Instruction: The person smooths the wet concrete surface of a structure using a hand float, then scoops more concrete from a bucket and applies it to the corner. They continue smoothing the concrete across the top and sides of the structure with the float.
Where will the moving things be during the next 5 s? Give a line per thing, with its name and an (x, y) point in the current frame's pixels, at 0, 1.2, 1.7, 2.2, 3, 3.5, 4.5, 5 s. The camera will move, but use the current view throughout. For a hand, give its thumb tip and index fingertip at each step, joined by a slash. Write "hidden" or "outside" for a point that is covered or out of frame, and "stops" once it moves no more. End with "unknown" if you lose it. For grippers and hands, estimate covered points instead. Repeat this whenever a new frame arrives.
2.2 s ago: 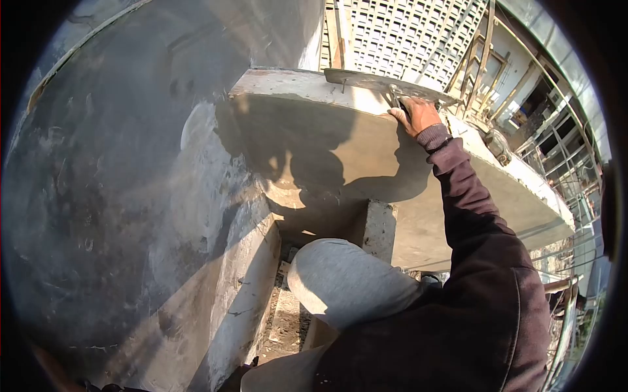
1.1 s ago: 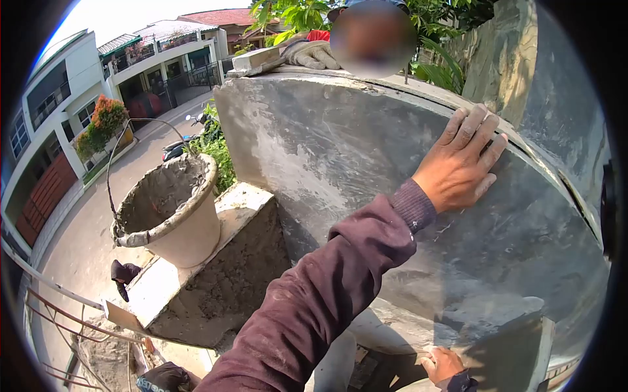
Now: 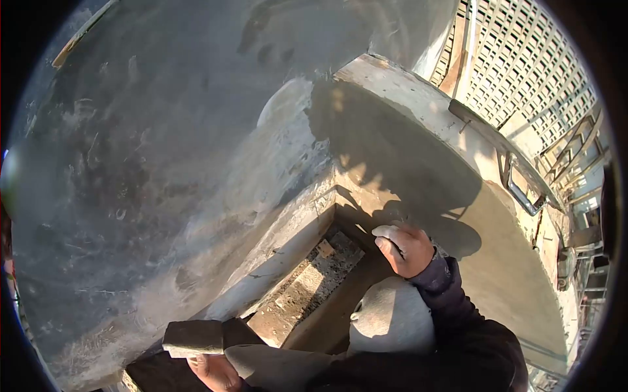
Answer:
small grey hand float: (193, 338) (337, 212) (361, 124) (385, 147) (379, 145) (410, 168) (349, 152) (371, 145)
left hand: (198, 352)/(186, 336) (319, 212)/(327, 198) (372, 128)/(339, 126) (386, 153)/(362, 160) (386, 150)/(355, 154) (408, 169)/(376, 170) (352, 151)/(337, 162) (367, 149)/(346, 157)
right hand: (383, 241)/(379, 231) (445, 176)/(434, 149) (439, 171)/(436, 145) (440, 169)/(430, 146) stops

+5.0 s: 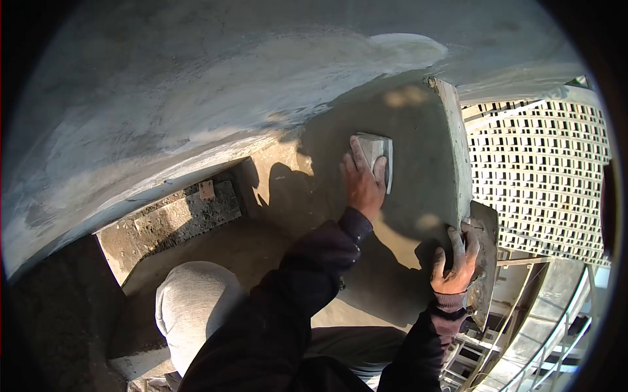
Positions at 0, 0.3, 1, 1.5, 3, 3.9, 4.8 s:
small grey hand float: (374, 157) (327, 138) (473, 149) (347, 179) (369, 140) (401, 177) (362, 212)
left hand: (370, 159)/(338, 146) (337, 142)/(311, 135) (462, 170)/(460, 121) (359, 178)/(333, 164) (379, 150)/(347, 137) (408, 205)/(379, 174) (366, 211)/(338, 196)
right hand: (445, 251)/(453, 230) (443, 251)/(452, 231) (442, 250)/(453, 230) (444, 252)/(453, 231) (415, 332)/(424, 321) (387, 373)/(394, 355) (397, 354)/(402, 340)

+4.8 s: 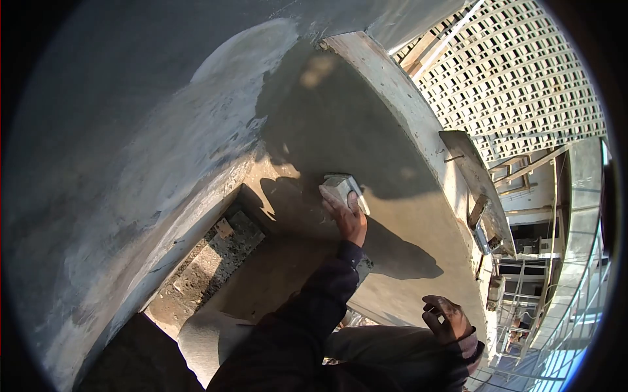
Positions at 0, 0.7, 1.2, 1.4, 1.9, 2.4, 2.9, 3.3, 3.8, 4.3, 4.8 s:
small grey hand float: (344, 192) (334, 232) (350, 230) (313, 196) (333, 224) (358, 246) (351, 242) (388, 267) (421, 278) (444, 223) (446, 235)
left hand: (347, 190)/(316, 188) (334, 226)/(314, 227) (346, 220)/(321, 217) (316, 193)/(295, 196) (331, 215)/(315, 213) (363, 243)/(344, 235) (350, 246)/(341, 239) (380, 282)/(383, 265) (363, 288)/(364, 275) (307, 288)/(306, 261) (304, 291)/(307, 261)
right hand: (425, 318)/(427, 302) (436, 326)/(436, 309) (431, 326)/(433, 309) (431, 325)/(432, 309) (430, 323)/(432, 307) (432, 325)/(432, 311) (405, 295)/(402, 277) (381, 280)/(390, 271) (408, 283)/(432, 275) (427, 234)/(458, 221) (433, 246)/(455, 236)

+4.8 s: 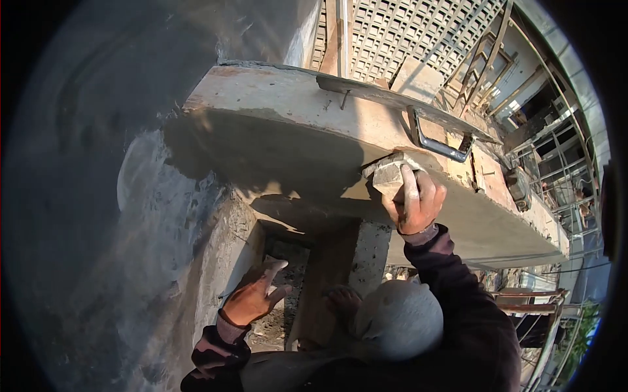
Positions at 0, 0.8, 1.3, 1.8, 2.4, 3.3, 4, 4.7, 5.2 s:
small grey hand float: (391, 172) (436, 202) (418, 209) (386, 229) (392, 226) (376, 213) (342, 215) (410, 198) (448, 219)
left hand: (288, 290)/(282, 265) (251, 284)/(246, 262) (234, 287)/(223, 267) (247, 289)/(240, 266) (261, 282)/(257, 266) (246, 286)/(239, 265) (252, 295)/(251, 273) (260, 288)/(261, 268) (272, 282)/(277, 257)
right hand: (389, 190)/(396, 168) (430, 207)/(444, 197) (415, 215)/(420, 203) (386, 239)/(381, 224) (395, 236)/(393, 221) (377, 222)/(370, 209) (347, 227)/(337, 209) (404, 220)/(415, 198) (437, 229)/(449, 219)

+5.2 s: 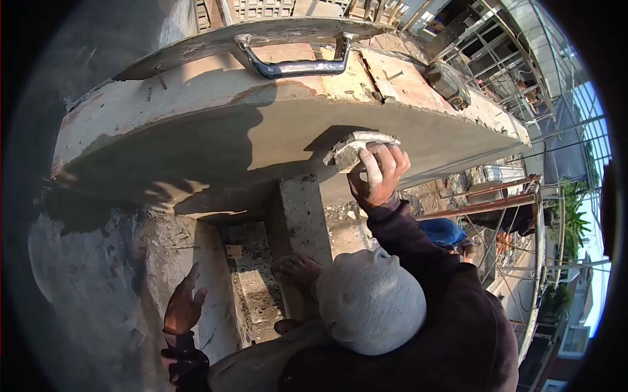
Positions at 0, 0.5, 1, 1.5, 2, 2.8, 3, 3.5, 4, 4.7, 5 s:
small grey hand float: (359, 149) (336, 186) (315, 169) (255, 200) (280, 168) (380, 160) (341, 158) (181, 238) (259, 222) (177, 207) (259, 177)
left hand: (205, 293)/(196, 265) (198, 297)/(191, 273) (185, 313)/(167, 292) (179, 316)/(166, 298) (174, 311)/(165, 294) (185, 295)/(181, 276) (182, 297)/(181, 278) (184, 318)/(178, 300) (266, 251)/(255, 236) (162, 209)/(168, 205) (244, 177)/(248, 182)
right hand: (352, 165)/(358, 149) (335, 197)/(345, 176) (305, 174)/(327, 163) (254, 212)/(265, 186) (264, 175)/(291, 163) (371, 163)/(392, 155) (327, 162)/(353, 150) (186, 245)/(186, 221) (266, 218)/(256, 209) (303, 250)/(302, 245) (314, 244)/(313, 240)

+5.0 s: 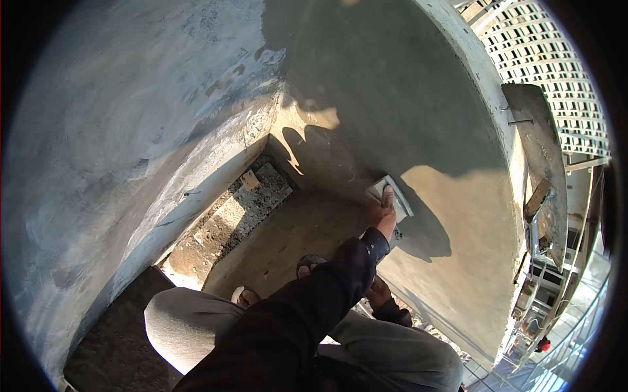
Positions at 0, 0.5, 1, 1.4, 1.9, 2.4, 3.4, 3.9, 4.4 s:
small grey hand float: (390, 198) (359, 146) (360, 152) (364, 134) (397, 166) (386, 178) (406, 182) (394, 134) (378, 71)
left hand: (385, 186)/(373, 187) (359, 143)/(337, 143) (360, 144)/(335, 146) (369, 137)/(343, 136) (399, 165)/(360, 153) (394, 174)/(364, 167) (412, 188)/(380, 166) (414, 152)/(377, 120) (408, 107)/(359, 74)

